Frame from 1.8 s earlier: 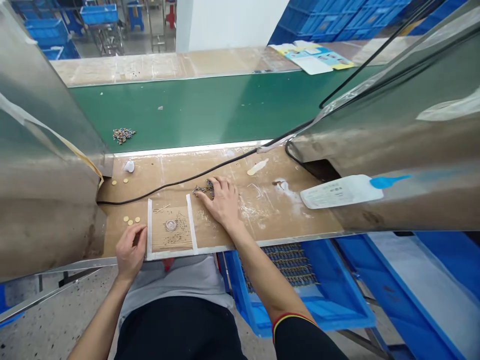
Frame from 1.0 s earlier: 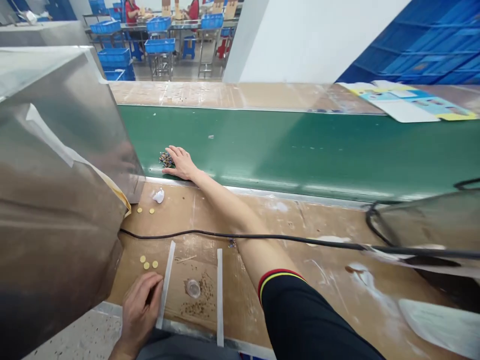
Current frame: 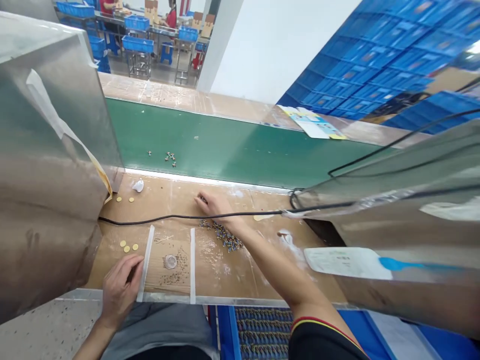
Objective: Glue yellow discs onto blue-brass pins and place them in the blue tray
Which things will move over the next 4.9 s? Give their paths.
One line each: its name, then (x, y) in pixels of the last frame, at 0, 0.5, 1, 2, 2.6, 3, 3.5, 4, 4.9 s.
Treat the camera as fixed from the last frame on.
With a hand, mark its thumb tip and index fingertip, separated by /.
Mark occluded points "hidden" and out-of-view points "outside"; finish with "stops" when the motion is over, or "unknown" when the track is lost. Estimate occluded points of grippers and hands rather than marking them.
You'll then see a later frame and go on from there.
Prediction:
small cluster of blue-brass pins: (170, 158) (170, 158) (178, 162) (192, 170) hidden hidden hidden hidden hidden
left hand: (140, 262)/(143, 260) (140, 261)/(142, 258) (139, 261)/(142, 258) (140, 262)/(141, 259) (138, 260)/(139, 256) (135, 259)/(135, 253) (136, 258)/(134, 250) (142, 268)/(143, 259) (162, 283)/(162, 270)
right hand: (194, 197)/(196, 200) (179, 165)/(180, 156) (155, 152)/(161, 151) (194, 172)/(190, 169) (218, 203)/(218, 205) (226, 246)/(217, 235) (232, 250)/(224, 244) (229, 252)/(221, 245) (222, 260)/(220, 252)

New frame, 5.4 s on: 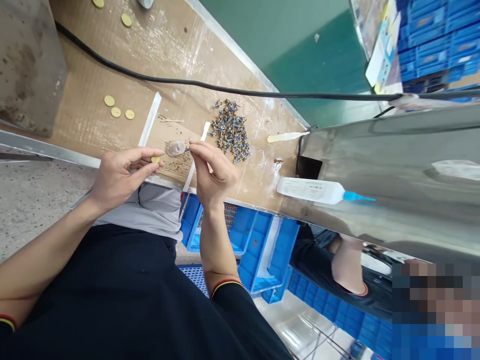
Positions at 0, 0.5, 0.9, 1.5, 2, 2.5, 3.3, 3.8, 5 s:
yellow disc: (156, 159) (156, 160) (156, 160) (156, 160) (156, 160) (160, 164) (162, 167) (162, 168) (168, 176)
single blue-brass pin: (187, 146) (183, 146) (183, 147) (185, 148) (183, 149) (179, 165) (167, 169) (166, 172) (169, 180)
left hand: (161, 163)/(163, 151) (160, 164)/(165, 153) (160, 166)/(165, 153) (159, 166)/(164, 152) (160, 166)/(164, 152) (168, 169)/(169, 155) (168, 172)/(173, 157) (161, 175)/(171, 156) (160, 178)/(175, 165)
right hand: (196, 152)/(184, 148) (194, 148)/(180, 147) (194, 148)/(180, 147) (193, 147)/(183, 146) (193, 148)/(183, 147) (187, 171)/(179, 165) (174, 174)/(165, 168) (172, 180)/(164, 172) (179, 186)/(183, 177)

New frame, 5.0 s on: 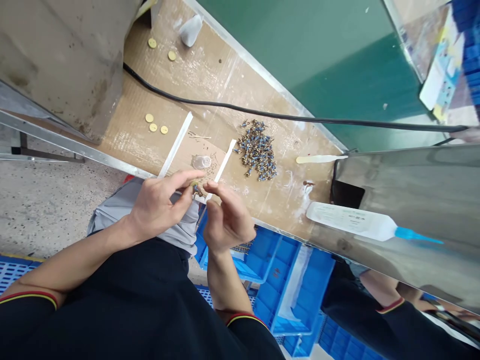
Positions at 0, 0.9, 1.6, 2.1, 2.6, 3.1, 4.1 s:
yellow disc: (197, 186) (207, 202) (243, 224) hidden hidden hidden hidden
single blue-brass pin: (197, 190) (208, 203) (242, 225) hidden hidden hidden hidden
left hand: (188, 187)/(205, 176) (195, 197)/(234, 183) (224, 221)/(229, 188) unknown
right hand: (206, 197)/(214, 188) (208, 195)/(206, 194) (242, 227)/(238, 220) (208, 236)/(211, 234) (206, 234)/(209, 232) (207, 241)/(206, 240) (262, 190)/(255, 191)

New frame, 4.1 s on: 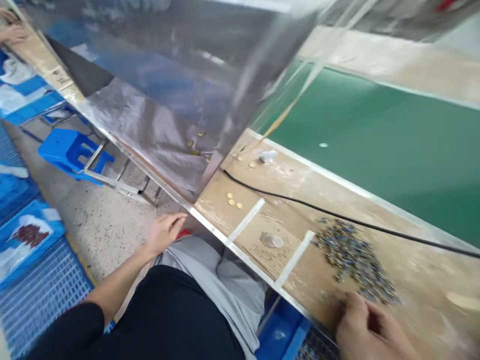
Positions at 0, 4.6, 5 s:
left hand: (182, 220)/(186, 219) (235, 268)/(234, 245) (205, 236)/(209, 218)

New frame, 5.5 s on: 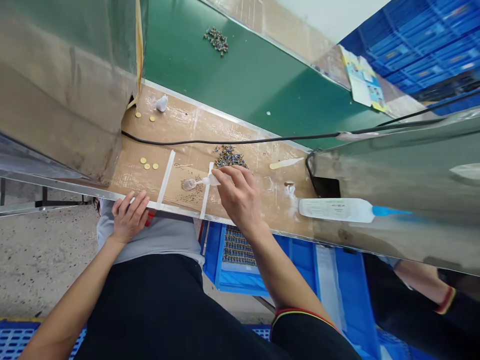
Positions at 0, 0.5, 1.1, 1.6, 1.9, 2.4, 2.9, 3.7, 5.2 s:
left hand: (145, 210)/(146, 199) (145, 209)/(146, 199) (145, 209)/(145, 200) (145, 208)/(145, 200) (145, 209)/(146, 199) (144, 209)/(148, 199) (145, 209)/(148, 198) (144, 209)/(148, 199) (150, 220)/(148, 204)

